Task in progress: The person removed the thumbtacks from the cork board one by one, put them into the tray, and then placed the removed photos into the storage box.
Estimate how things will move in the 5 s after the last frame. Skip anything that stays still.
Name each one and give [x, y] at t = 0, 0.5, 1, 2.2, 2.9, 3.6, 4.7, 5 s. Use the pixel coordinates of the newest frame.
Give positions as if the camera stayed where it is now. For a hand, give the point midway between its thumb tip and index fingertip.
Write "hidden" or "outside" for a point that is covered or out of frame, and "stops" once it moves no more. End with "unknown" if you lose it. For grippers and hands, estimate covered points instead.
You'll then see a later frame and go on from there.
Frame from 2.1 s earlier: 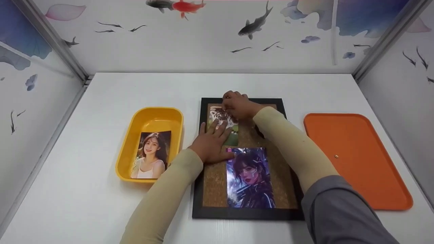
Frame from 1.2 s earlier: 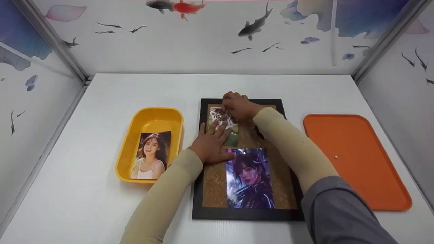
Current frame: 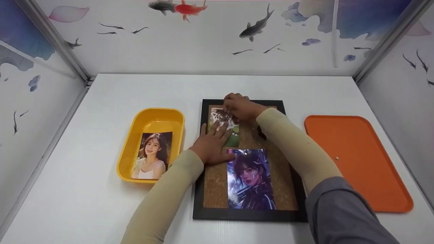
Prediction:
right hand: [230, 113] [230, 112] [235, 116] [254, 121] [269, 134] [297, 143] [340, 148] [344, 150]

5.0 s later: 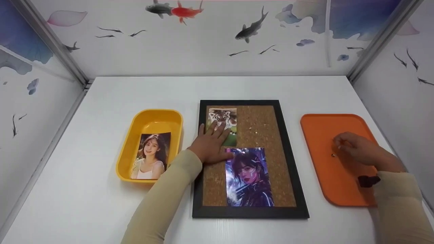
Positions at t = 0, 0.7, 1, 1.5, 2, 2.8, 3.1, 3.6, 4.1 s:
right hand: [340, 147] [340, 154] [340, 153] [341, 156] [341, 158] [339, 156] [339, 155] [336, 149] [325, 146]

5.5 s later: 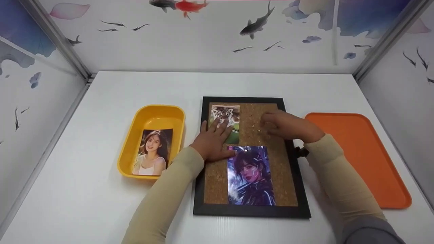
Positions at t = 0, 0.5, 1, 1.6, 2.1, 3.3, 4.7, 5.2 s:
right hand: [267, 131] [258, 128] [250, 125] [245, 122] [243, 121] [238, 119] stops

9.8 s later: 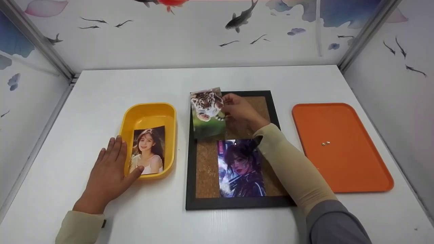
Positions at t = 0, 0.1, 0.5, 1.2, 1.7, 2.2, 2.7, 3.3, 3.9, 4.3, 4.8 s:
tiger cub photo: [207, 113] [206, 113] [197, 115] [176, 123] [158, 128] [148, 137] [144, 141] [143, 146] [143, 150] stops
right hand: [225, 108] [223, 108] [213, 109] [193, 115] [175, 120] [163, 127] [155, 131] [152, 135] [152, 140] [151, 143] [154, 141]

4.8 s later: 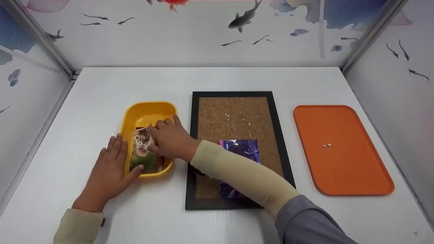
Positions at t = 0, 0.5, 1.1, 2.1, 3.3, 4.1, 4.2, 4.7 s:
right hand: [155, 140] [157, 144] [159, 143] [201, 127] [241, 146] [238, 148] stops

